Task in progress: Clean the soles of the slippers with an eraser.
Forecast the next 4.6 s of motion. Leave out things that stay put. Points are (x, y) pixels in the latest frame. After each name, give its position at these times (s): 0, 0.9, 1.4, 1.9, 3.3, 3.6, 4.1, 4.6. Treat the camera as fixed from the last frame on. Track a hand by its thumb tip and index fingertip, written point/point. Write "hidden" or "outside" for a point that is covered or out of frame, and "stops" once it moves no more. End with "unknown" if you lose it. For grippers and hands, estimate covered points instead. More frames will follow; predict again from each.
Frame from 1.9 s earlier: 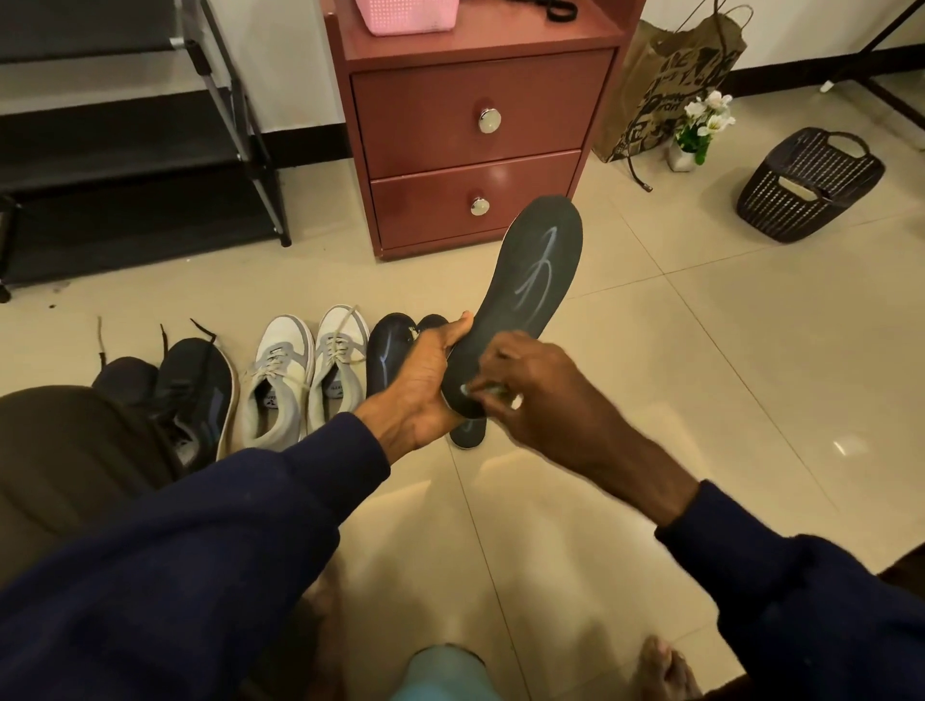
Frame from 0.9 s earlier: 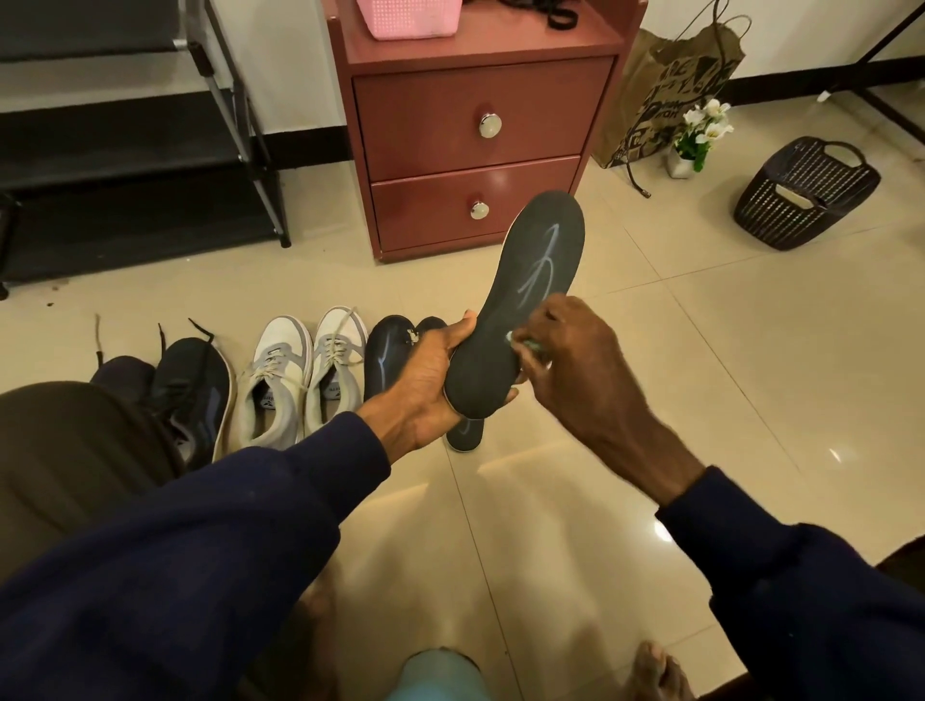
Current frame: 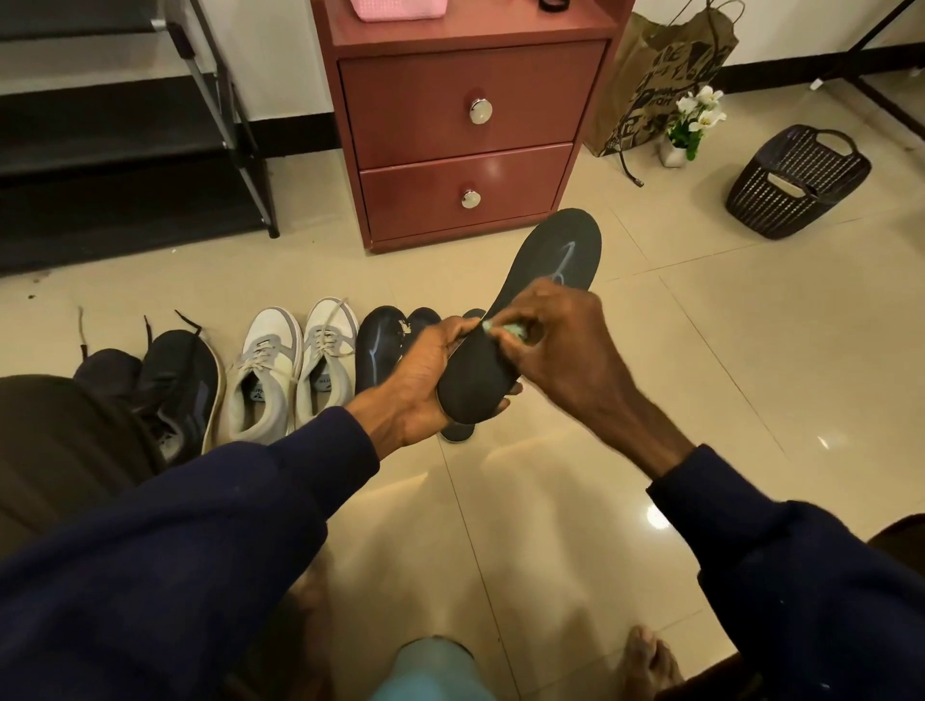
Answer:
black slipper: (512, 292) (510, 298) (508, 297) (496, 308) (494, 323) (491, 331) (498, 343) (496, 360)
small light green eraser: (506, 330) (509, 333) (485, 357) (473, 386) (527, 330) (498, 372) (537, 325) (546, 323)
left hand: (482, 327)/(506, 342) (475, 322)/(499, 336) (469, 320)/(486, 330) (463, 314)/(491, 333) (466, 309)/(510, 333) (469, 314)/(504, 331) (473, 325)/(511, 346) (480, 331)/(517, 356)
right hand: (497, 340)/(494, 322) (505, 342)/(504, 327) (485, 373)/(481, 361) (478, 386)/(471, 376) (524, 341)/(520, 327) (494, 385)/(485, 374) (532, 332)/(531, 319) (538, 332)/(534, 318)

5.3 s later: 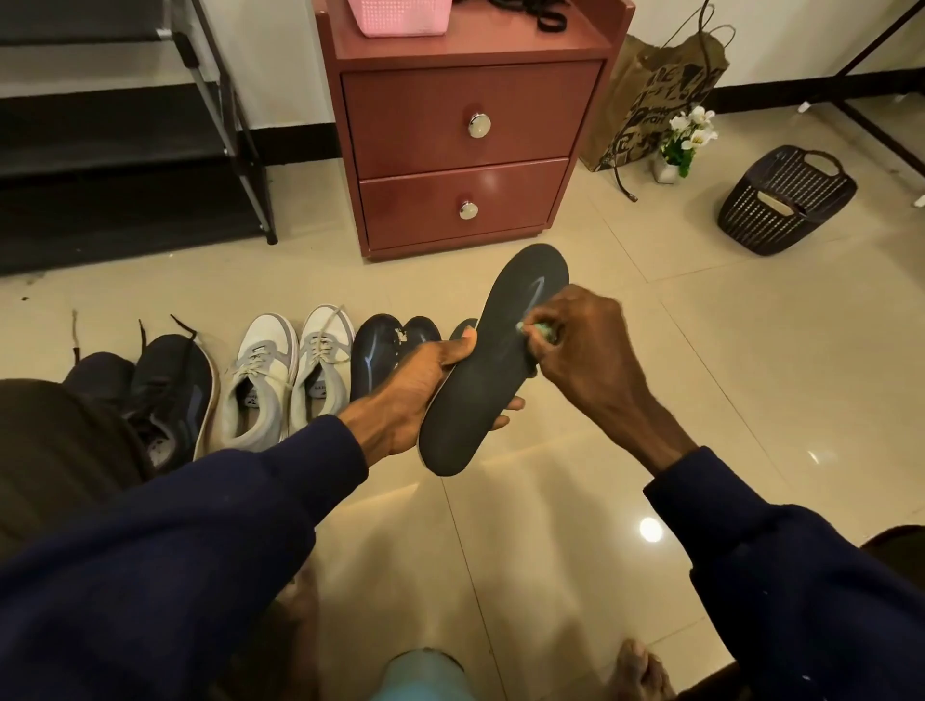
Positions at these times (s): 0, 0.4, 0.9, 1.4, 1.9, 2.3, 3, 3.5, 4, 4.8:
small light green eraser: (538, 330) (539, 331) (523, 354) (510, 358) (550, 325) (537, 323) (525, 327) (526, 332) (496, 358) (541, 333)
right hand: (529, 337)/(528, 329) (532, 342)/(530, 336) (517, 369)/(511, 357) (514, 358)/(509, 351) (545, 327)/(540, 318) (527, 328)/(528, 317) (522, 328)/(515, 319) (520, 335)/(516, 323) (478, 380)/(472, 368) (519, 350)/(520, 340)

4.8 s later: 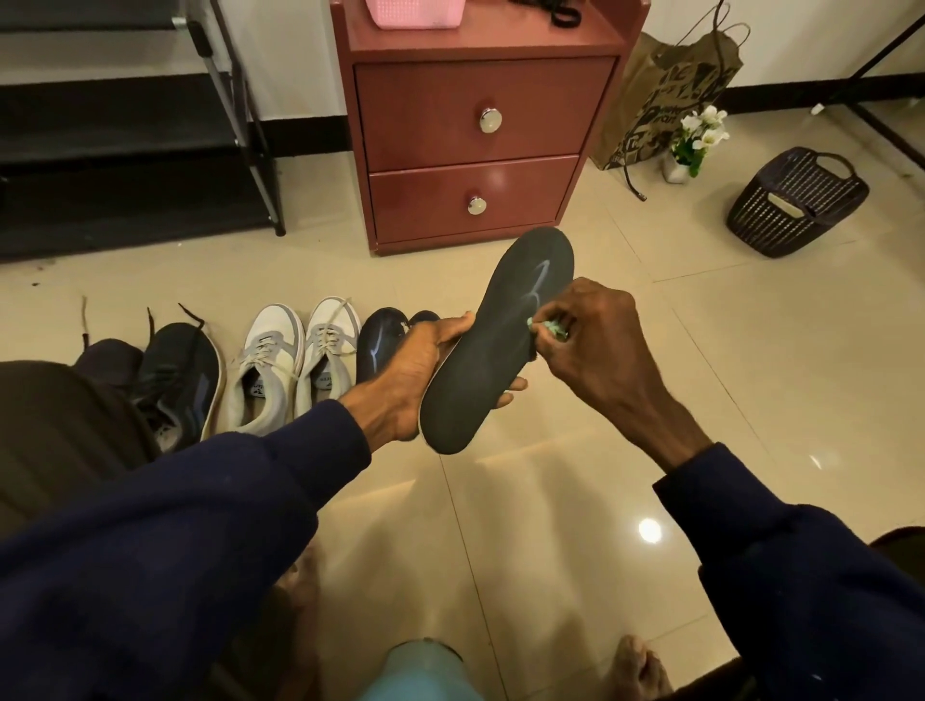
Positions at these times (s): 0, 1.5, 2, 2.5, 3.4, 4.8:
black slipper: (496, 341) (477, 378) (478, 380) (477, 386) (473, 391) (476, 376)
small light green eraser: (548, 327) (512, 353) (541, 324) (562, 310) (536, 337) (569, 308)
left hand: (470, 321)/(505, 342) (474, 308)/(516, 336) (481, 308)/(522, 344) (483, 312)/(522, 352) (474, 315)/(510, 357) (478, 306)/(522, 349)
right hand: (525, 343)/(527, 333) (506, 363)/(499, 354) (538, 328)/(537, 316) (551, 312)/(554, 301) (515, 357)/(510, 350) (565, 306)/(563, 296)

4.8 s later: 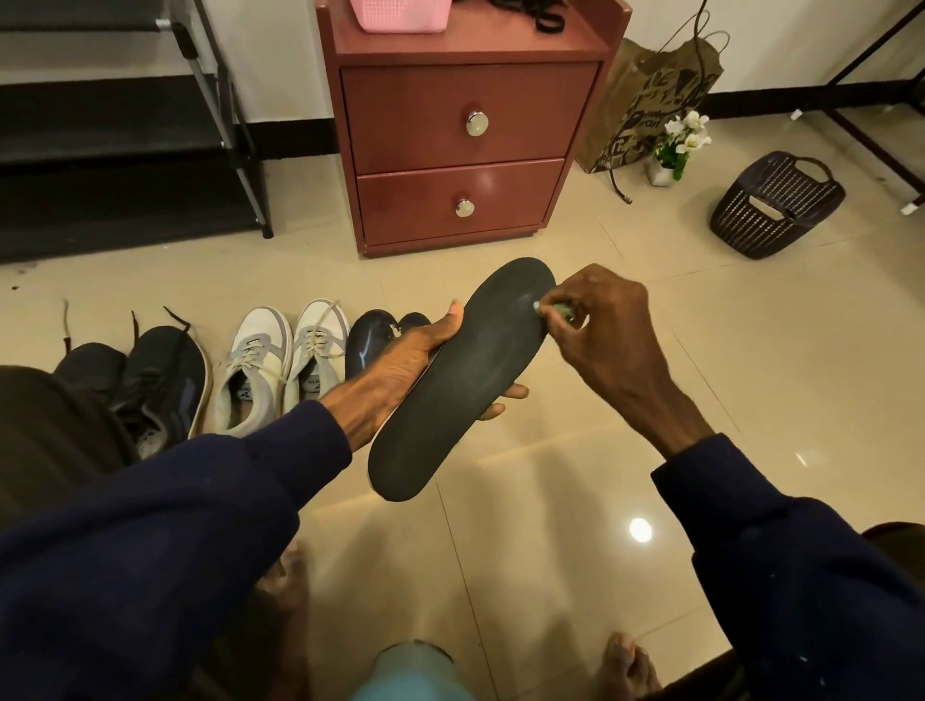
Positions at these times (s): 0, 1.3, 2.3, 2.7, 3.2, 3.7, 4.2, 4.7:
small light green eraser: (555, 309) (529, 316) (519, 333) (532, 319) (547, 313) (481, 376) (481, 379) (533, 329)
left hand: (466, 307)/(509, 350) (478, 315)/(516, 350) (461, 302)/(497, 337) (463, 304)/(500, 341) (469, 308)/(500, 345) (463, 309)/(484, 338) (450, 296)/(475, 336) (457, 298)/(489, 342)
right hand: (552, 307)/(549, 298) (516, 324)/(515, 311) (512, 338)/(508, 329) (522, 323)/(519, 313) (522, 328)/(522, 318) (477, 384)/(471, 376) (483, 373)/(480, 366) (520, 336)/(523, 328)

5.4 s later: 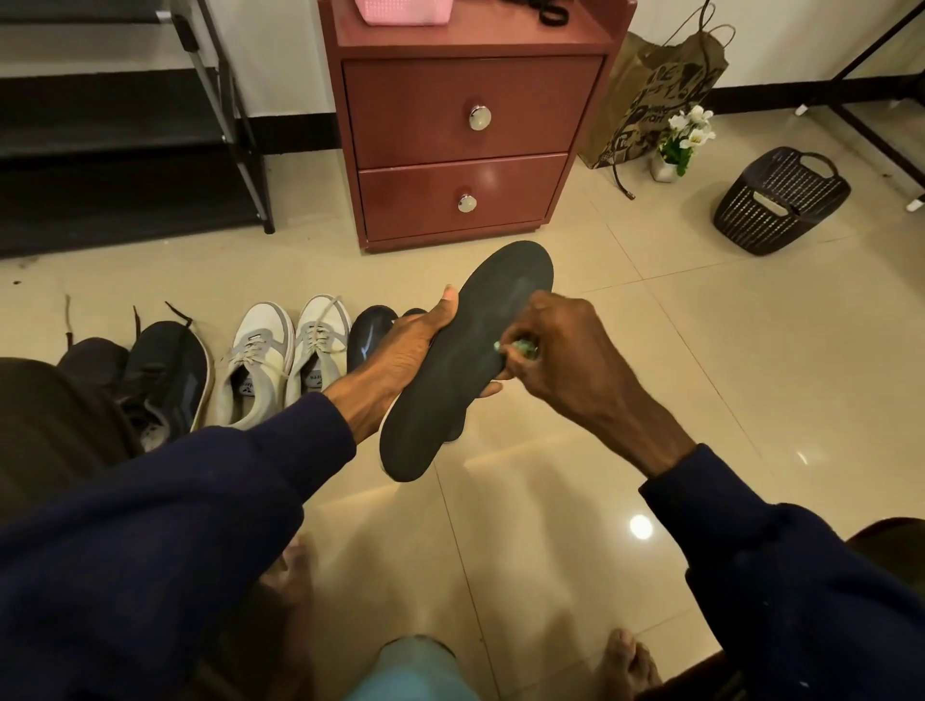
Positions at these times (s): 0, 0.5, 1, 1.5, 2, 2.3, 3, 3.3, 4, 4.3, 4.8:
black slipper: (464, 360) (465, 368) (461, 369) (466, 370) (466, 373) (463, 374) (465, 376) (465, 369) (462, 373) (459, 382) (445, 383)
small light green eraser: (516, 347) (534, 334) (508, 355) (518, 332) (541, 305) (494, 347) (548, 317) (554, 315) (501, 339) (490, 353) (470, 374)
left hand: (459, 291)/(485, 333) (460, 296)/(488, 338) (459, 296)/(486, 337) (467, 297)/(493, 336) (470, 302)/(496, 342) (467, 305)/(492, 341) (465, 302)/(494, 340) (462, 294)/(489, 336) (469, 304)/(493, 343) stops
right hand: (510, 351)/(513, 341) (520, 346)/(523, 337) (501, 365)/(500, 360) (509, 337)/(509, 330) (529, 310)/(532, 302) (488, 355)/(483, 346) (524, 332)/(524, 327) (538, 321)/(542, 313) (506, 332)/(505, 327) (483, 358)/(482, 352) (468, 372)/(467, 367)

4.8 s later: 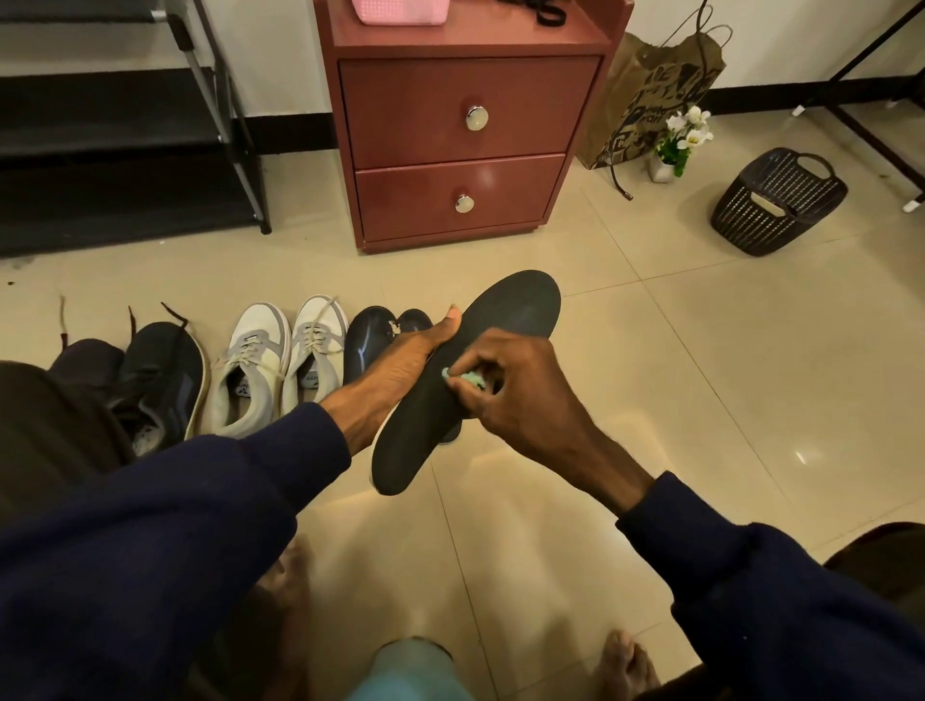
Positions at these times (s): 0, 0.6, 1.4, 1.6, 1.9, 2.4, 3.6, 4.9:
black slipper: (441, 386) (461, 376) (458, 370) (461, 372) (455, 381) (457, 379) (460, 371) (459, 369)
small light green eraser: (465, 377) (510, 324) (499, 347) (558, 302) (533, 309) (508, 330) (507, 326) (491, 352)
left hand: (466, 309)/(479, 345) (471, 312)/(492, 350) (462, 302)/(477, 342) (462, 302)/(494, 344) (472, 310)/(499, 351) (468, 309)/(494, 348) (463, 303)/(485, 337) (462, 303)/(481, 340)
right hand: (463, 375)/(463, 370) (509, 325)/(510, 319) (506, 341)/(503, 332) (547, 298)/(548, 291) (523, 307)/(520, 302) (505, 321)/(505, 317) (485, 342)/(484, 333) (484, 356)/(479, 346)

